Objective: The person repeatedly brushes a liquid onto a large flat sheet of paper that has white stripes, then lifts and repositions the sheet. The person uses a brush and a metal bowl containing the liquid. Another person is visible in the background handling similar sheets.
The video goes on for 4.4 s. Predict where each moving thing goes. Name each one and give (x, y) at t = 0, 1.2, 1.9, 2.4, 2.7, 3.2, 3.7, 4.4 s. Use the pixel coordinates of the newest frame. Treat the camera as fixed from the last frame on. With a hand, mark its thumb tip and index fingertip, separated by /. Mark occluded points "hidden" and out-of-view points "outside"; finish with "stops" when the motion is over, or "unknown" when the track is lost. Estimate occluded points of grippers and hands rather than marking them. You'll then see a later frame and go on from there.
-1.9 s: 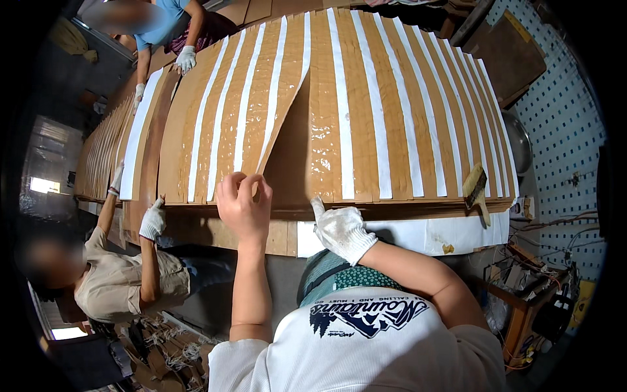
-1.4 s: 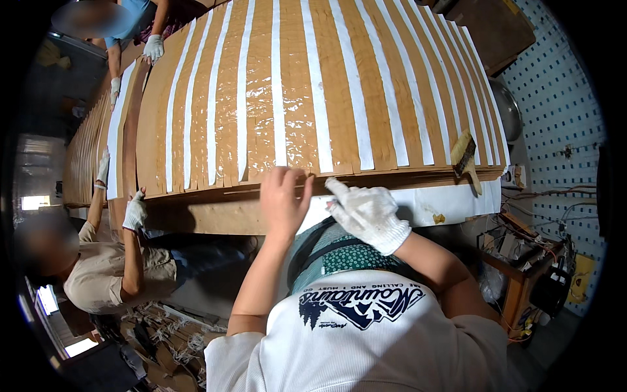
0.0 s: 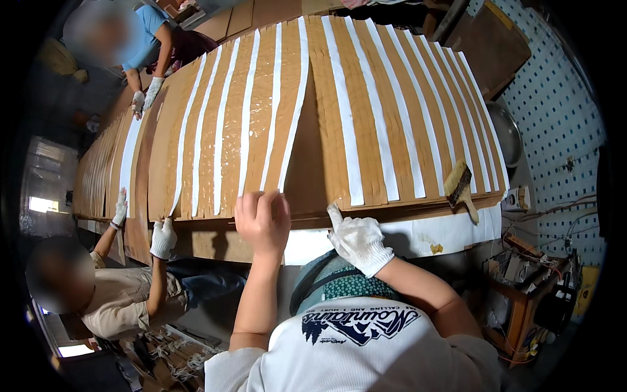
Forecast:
left hand: (277, 197)/(275, 194) (394, 269)/(387, 240) (409, 284)/(414, 265) (453, 219)/(455, 205) (504, 192)/(502, 182) (448, 212)/(450, 197) (416, 221)/(414, 200) (525, 209)/(527, 198)
right hand: (335, 232)/(337, 207) (390, 242)/(374, 236) (477, 239)/(463, 227) (514, 166)/(499, 158) (533, 160)/(512, 151) (489, 171)/(488, 154) (503, 183)/(500, 177) (556, 211)/(537, 182)

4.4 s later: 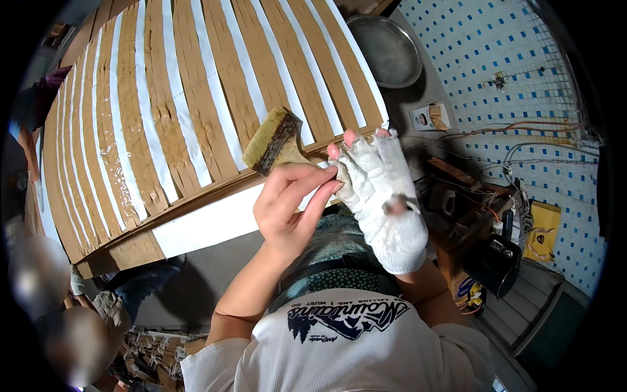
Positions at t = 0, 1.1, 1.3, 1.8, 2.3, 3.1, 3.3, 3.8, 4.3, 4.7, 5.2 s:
wide wooden-handled brush: (278, 144) (278, 144) (278, 144) (278, 142) (296, 114) (383, 47) (379, 47) (407, 68) (411, 79) (415, 72) (312, 17)
left hand: (337, 186)/(330, 171) (258, 240)/(264, 233) (267, 234)/(270, 231) (250, 236)/(257, 239) (219, 177)/(197, 179) (210, 210)/(178, 205) (211, 216)/(182, 207) (210, 212)/(182, 205) (220, 207)/(191, 204) (233, 185)/(194, 189) (169, 193)/(137, 211)
right hand: (399, 205)/(372, 128) (347, 146)/(347, 139) (339, 150)/(337, 146) (340, 154)/(336, 155) (291, 101)/(296, 98) (382, 57)/(384, 52) (379, 57)/(380, 52) (409, 68)/(408, 72) (414, 70)/(412, 75) (426, 64)/(419, 69) outside

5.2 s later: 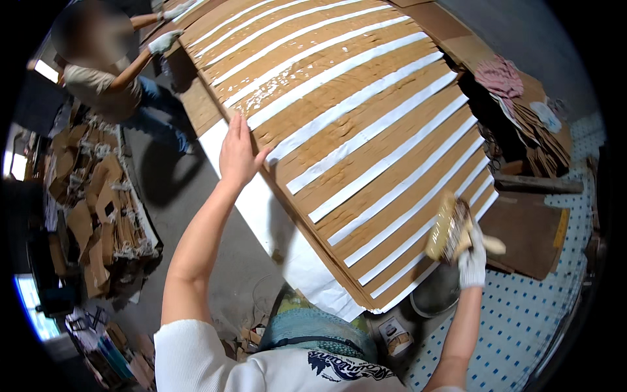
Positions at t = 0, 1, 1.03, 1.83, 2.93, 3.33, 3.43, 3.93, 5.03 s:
wide wooden-handled brush: (453, 230) (389, 74) (384, 76) (428, 55) (356, 146) (365, 148) (376, 132) (455, 76) (429, 45)
left hand: (270, 150)/(246, 120) (251, 176)/(229, 128) (250, 176)/(229, 128) (252, 177)/(232, 129) (264, 177)/(236, 126) (256, 176)/(234, 125) (252, 180)/(229, 128) (248, 186)/(224, 130) (256, 188)/(234, 128)
right hand: (475, 232)/(472, 220) (417, 82)/(417, 90) (410, 83)/(412, 87) (432, 58)/(436, 63) (371, 156)/(366, 144) (395, 145)/(390, 133) (402, 137)/(397, 126) (454, 85)/(462, 90) (432, 47)/(439, 48)

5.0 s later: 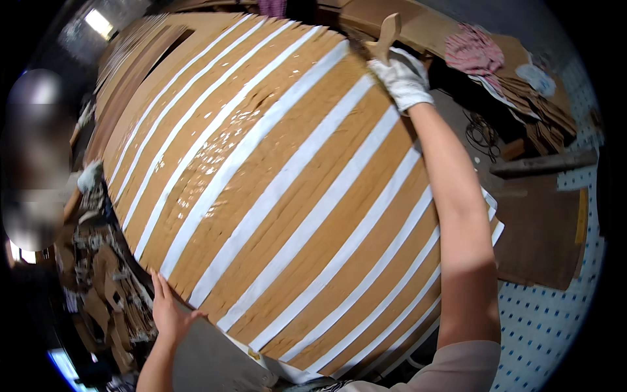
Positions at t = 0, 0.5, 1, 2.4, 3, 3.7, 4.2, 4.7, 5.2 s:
wide wooden-handled brush: (370, 56) (212, 293) (220, 310) (230, 317) (261, 305) (406, 161) (437, 118) (437, 108) (445, 81)
left hand: (201, 317)/(156, 271) (206, 309)/(161, 269) (185, 289)/(171, 256) (192, 287)/(154, 249) (189, 289)/(141, 257) (188, 298)/(155, 262) (184, 300)/(153, 261) (181, 304)/(151, 265) (189, 307)/(152, 268)
right hand: (369, 62)/(383, 57) (232, 281)/(220, 268) (239, 312)/(223, 299) (236, 326)/(234, 312) (263, 318)/(262, 303) (389, 194)/(394, 185) (434, 136)/(445, 137) (436, 127)/(448, 127) (438, 87)/(437, 95)

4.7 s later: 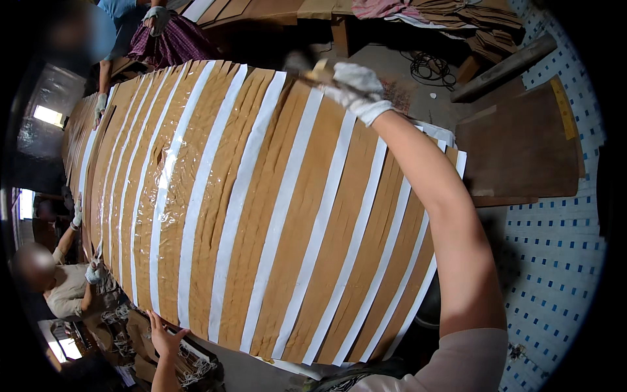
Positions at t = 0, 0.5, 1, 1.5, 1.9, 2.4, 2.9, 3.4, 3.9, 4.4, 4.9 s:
wide wooden-handled brush: (312, 73) (297, 45) (225, 87) (239, 89) (248, 97) (293, 112) (156, 121) (248, 97) (188, 289) (209, 329) (236, 344)
left hand: (185, 334)/(151, 310) (190, 335)/(151, 312) (192, 335)/(153, 312) (191, 335)/(152, 312) (187, 334)/(150, 310) (188, 335)/(151, 312) (194, 330)/(153, 308) (196, 330)/(156, 310) (193, 327)/(154, 308) (195, 325)/(154, 303) (200, 325)/(152, 303)
right hand: (319, 91)/(335, 83) (288, 56)/(301, 62) (218, 97)/(239, 95) (232, 102)/(252, 101) (254, 109)/(273, 105) (296, 121)/(318, 117) (157, 148)/(178, 147) (230, 108)/(256, 104) (194, 291)/(195, 284) (217, 331)/(205, 321) (244, 347)/(234, 337)

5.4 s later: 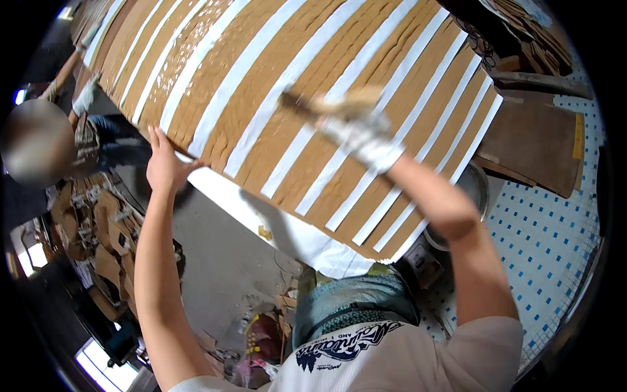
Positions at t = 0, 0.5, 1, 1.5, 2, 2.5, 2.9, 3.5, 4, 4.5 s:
wide wooden-handled brush: (313, 106) (205, 97) outside outside outside (336, 35) (368, 92) (403, 139) (401, 177) (424, 196)
left hand: (203, 163)/(155, 124) (194, 172)/(150, 130) (198, 175)/(151, 132) (197, 177)/(152, 134) (195, 171)/(151, 130) (203, 163)/(155, 123) (206, 157)/(156, 118) (235, 170)/(206, 148) (284, 198)/(236, 168) (261, 197)/(220, 171)
right hand: (327, 123)/(323, 104) (222, 82)/(233, 92) outside outside (334, 2)/(343, 15) (350, 50)/(353, 49) (362, 116)/(362, 106) (393, 157)/(404, 149) (391, 190)/(395, 177) (425, 205)/(425, 188)

